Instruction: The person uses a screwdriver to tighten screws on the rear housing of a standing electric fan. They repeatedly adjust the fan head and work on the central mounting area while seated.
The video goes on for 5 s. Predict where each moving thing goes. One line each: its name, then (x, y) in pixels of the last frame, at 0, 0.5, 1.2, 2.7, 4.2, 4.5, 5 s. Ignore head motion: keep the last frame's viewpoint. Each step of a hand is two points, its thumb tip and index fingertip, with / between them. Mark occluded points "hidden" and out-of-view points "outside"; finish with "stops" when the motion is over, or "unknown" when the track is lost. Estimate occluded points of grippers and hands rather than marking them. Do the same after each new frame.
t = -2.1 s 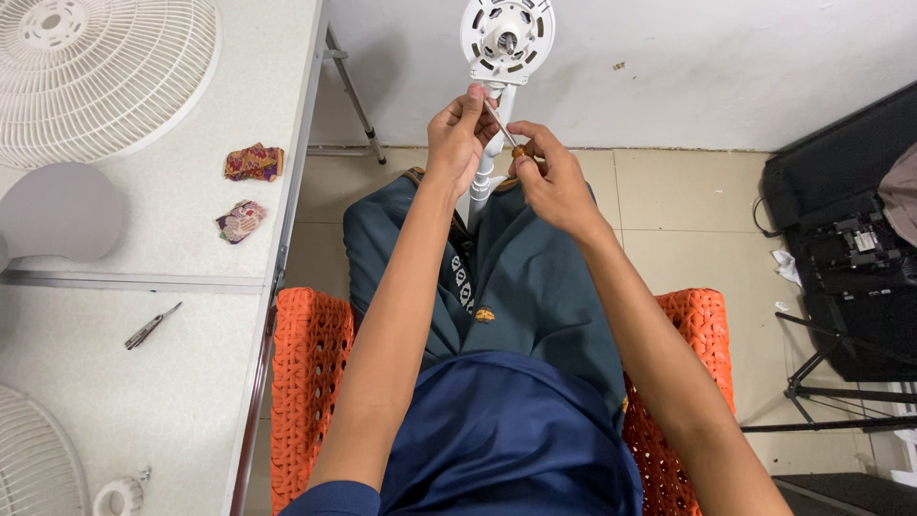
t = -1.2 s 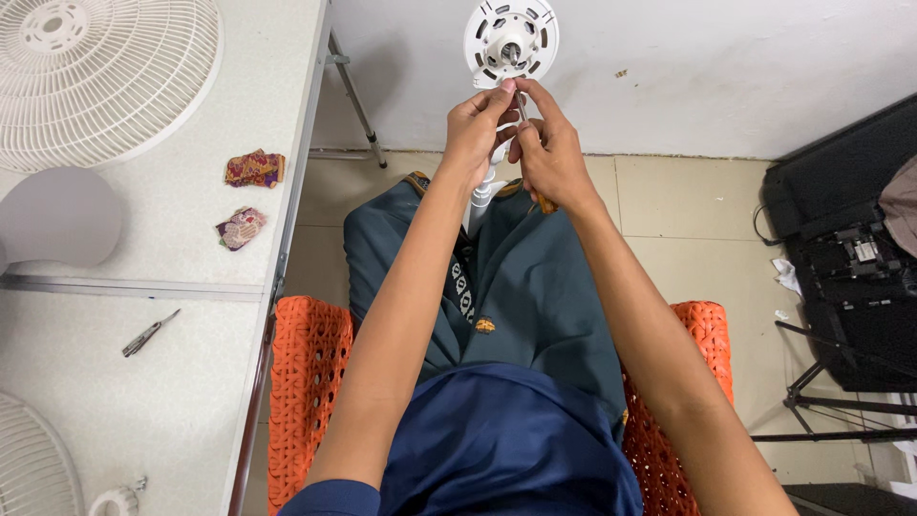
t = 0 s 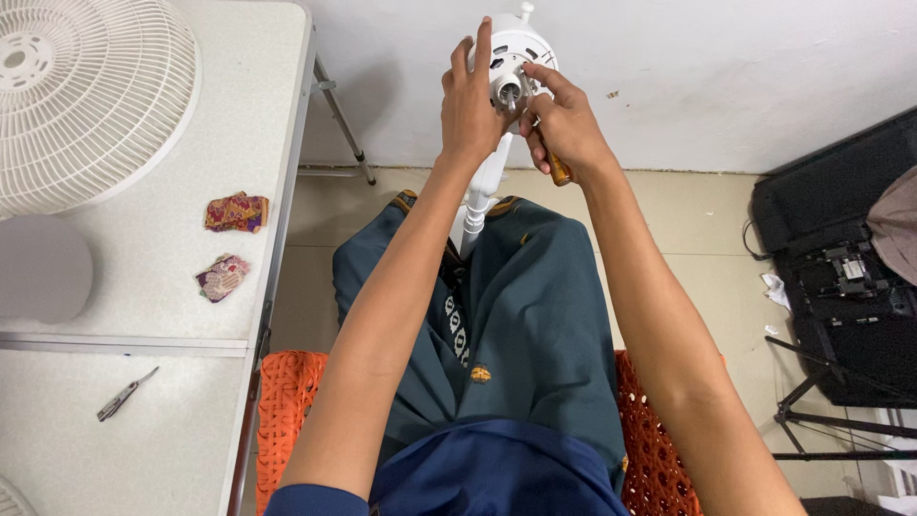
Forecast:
amber-handled screwdriver: (546, 138) (549, 129) (550, 109) (530, 92) (521, 92) (516, 98) (529, 79)
left hand: (528, 107)/(487, 21) (518, 109)/(491, 25) (523, 114)/(489, 23) (532, 117)/(527, 78) (519, 112)/(522, 60) (514, 109)/(523, 66) (531, 101)/(527, 52)
right hand: (535, 106)/(524, 67) (537, 95)/(525, 62) (539, 75)/(533, 92) (519, 111)/(533, 91) (513, 118)/(514, 91) (515, 120)/(515, 90) (527, 99)/(534, 75)

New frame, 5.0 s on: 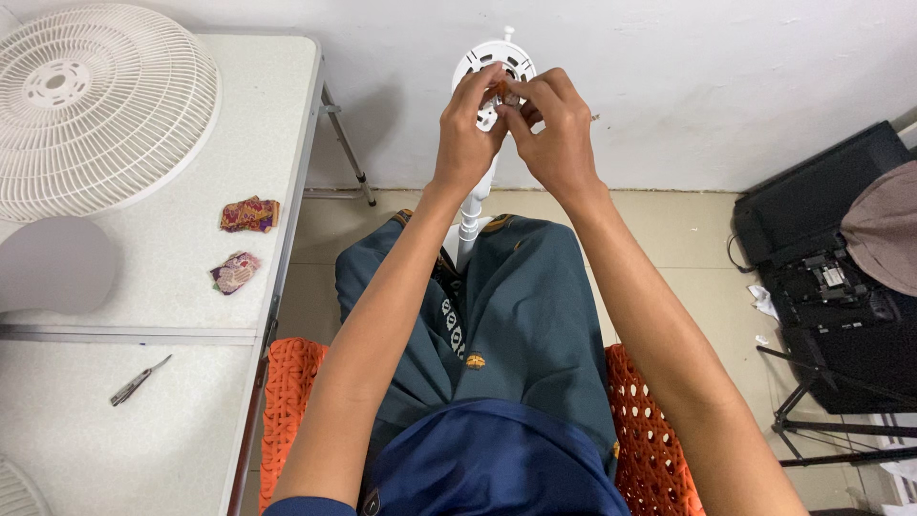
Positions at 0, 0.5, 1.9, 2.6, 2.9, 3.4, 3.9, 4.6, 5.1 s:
left hand: (509, 112)/(502, 68) (503, 108)/(507, 79) (511, 116)/(502, 82) (508, 108)/(500, 69) (502, 111)/(514, 79) (500, 112)/(508, 78) (500, 114)/(499, 63) (508, 119)/(468, 56) (512, 109)/(471, 55)
right hand: (503, 107)/(508, 85) (498, 110)/(515, 87) (498, 109)/(514, 95) (501, 103)/(513, 87) (506, 109)/(509, 85) (504, 111)/(506, 85) (507, 108)/(509, 83) (514, 112)/(510, 91) (510, 91)/(520, 101)

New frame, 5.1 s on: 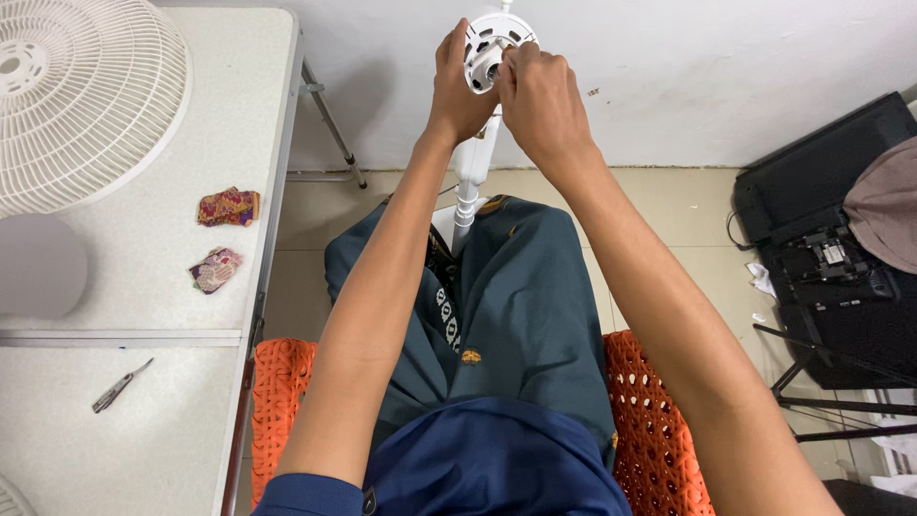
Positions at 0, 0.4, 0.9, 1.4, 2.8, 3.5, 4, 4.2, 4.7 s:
amber-handled screwdriver: (512, 56) hidden hidden hidden hidden hidden (437, 49) (375, 83) (198, 262)
white standing fan with round motor housing: (497, 54) (498, 55) (498, 54) (496, 58) (497, 60) (494, 52) (495, 64) (481, 90) (481, 90)
left hand: (506, 82)/(461, 22) (511, 88)/(454, 21) (514, 80)/(464, 25) (518, 79)/(464, 34) (510, 95)/(454, 31) (513, 92)/(457, 28) (487, 92)/(467, 64) (392, 127)/(378, 101) (136, 375)/(125, 362)
right hand: (504, 64)/(515, 75) (518, 84)/(526, 67) (509, 77)/(522, 80) (522, 85)/(528, 80) (512, 93)/(513, 88) (498, 79)/(506, 70) (438, 57)/(446, 57) (373, 95)/(380, 93) (196, 276)/(213, 269)

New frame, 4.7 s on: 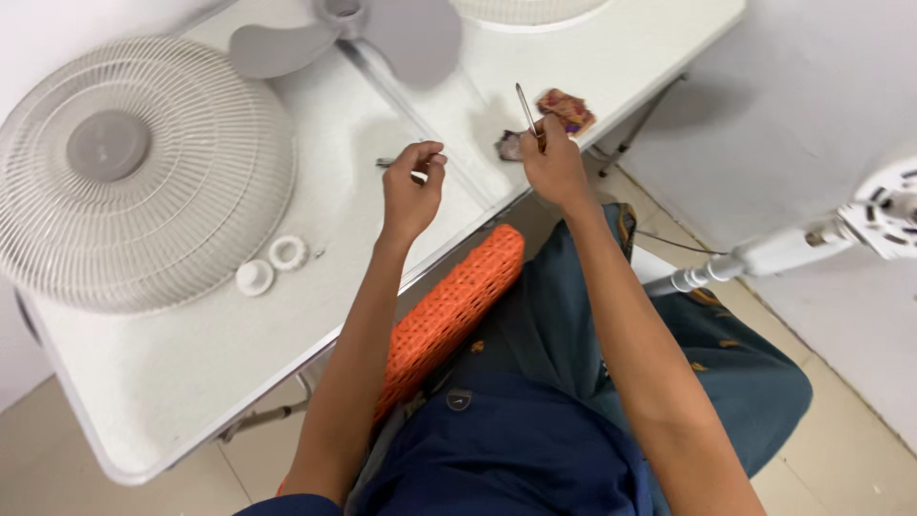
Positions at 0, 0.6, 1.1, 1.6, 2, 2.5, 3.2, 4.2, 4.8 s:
amber-handled screwdriver: (533, 126) (339, 230) (341, 222) (329, 233) (411, 184) (624, 179) (808, 286) (852, 301) (873, 271)
white standing fan with round motor housing: (896, 206) (896, 206) (896, 206) (896, 206) (896, 206) (896, 206) (896, 206) (896, 206) (890, 188)
small metal screw: hidden (297, 255) (297, 255) (407, 227) (493, 205) (598, 179) (780, 227) (850, 245) (869, 224)
left hand: (439, 159)/(440, 145) (290, 255)/(291, 252) (283, 244)/(277, 241) (287, 237)/(283, 235) (381, 202)/(377, 192) (598, 182)/(599, 184) (771, 219)/(768, 226) (849, 234)/(842, 251) (841, 233)/(860, 220)
right hand: (524, 133)/(532, 138) (332, 241)/(335, 241) (337, 236)/(336, 232) (325, 246)/(327, 239) (399, 198)/(398, 194) (602, 186)/(612, 186) (788, 304)/(813, 268) (845, 312)/(861, 281) (866, 277)/(879, 252)

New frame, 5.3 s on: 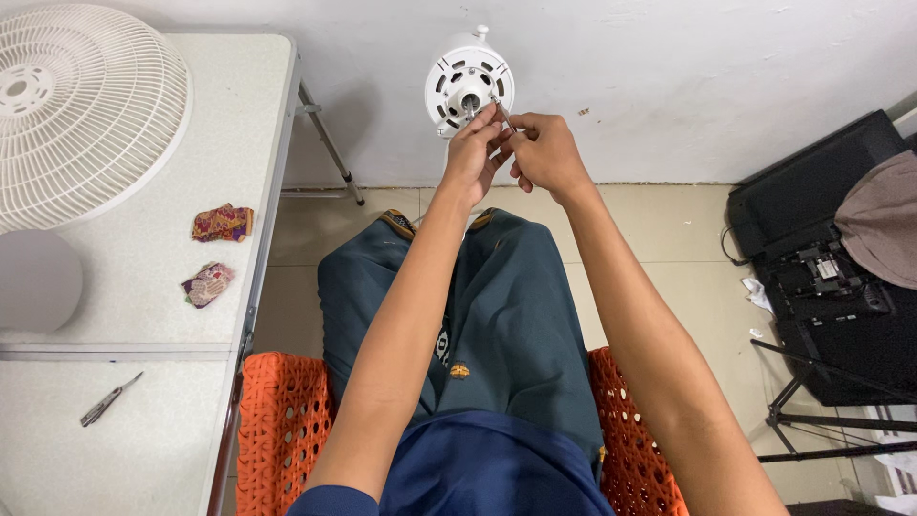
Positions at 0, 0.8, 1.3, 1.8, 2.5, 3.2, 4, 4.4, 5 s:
amber-handled screwdriver: (516, 132) (510, 126) (514, 118) (512, 121) (517, 115) (509, 106) stops
left hand: (495, 125)/(497, 104) (490, 120)/(491, 102) (472, 127)/(478, 114) (484, 102)/(426, 65) (436, 106)/(427, 83) (437, 107)/(437, 80) (439, 110)/(439, 82) (481, 124)/(480, 97) (484, 103)/(488, 95)
right hand: (518, 140)/(502, 124) (503, 124)/(494, 123) (516, 131)/(511, 113) (514, 140)/(517, 119) (520, 134)/(518, 95) (516, 130)/(506, 99) (511, 115)/(519, 103) (511, 117)/(514, 108) (516, 113)/(521, 88)

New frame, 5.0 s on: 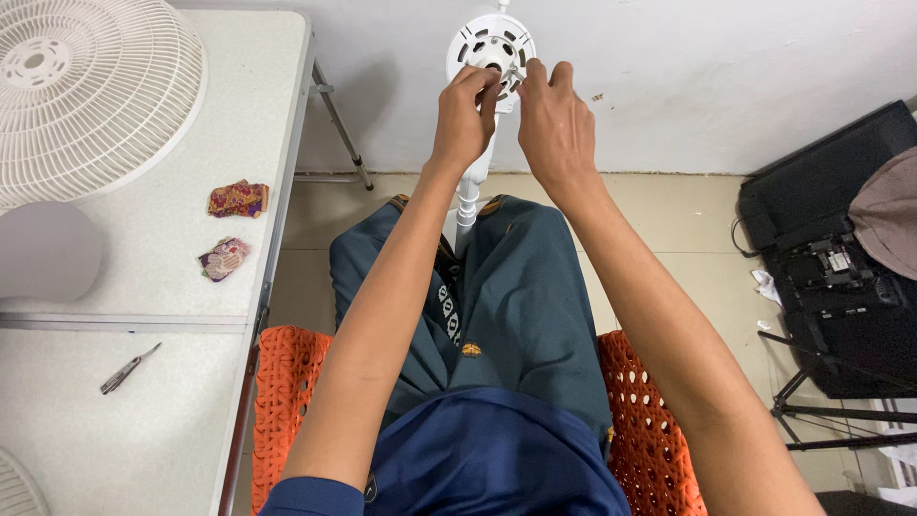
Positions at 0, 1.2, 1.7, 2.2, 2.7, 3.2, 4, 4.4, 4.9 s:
right hand: (529, 93)/(535, 68) (526, 103)/(539, 98) (523, 116)/(545, 103) (530, 103)/(555, 92) (526, 105)/(532, 87) (529, 115)/(538, 79) (526, 116)/(545, 109) (521, 108)/(541, 105) (528, 100)/(547, 110)

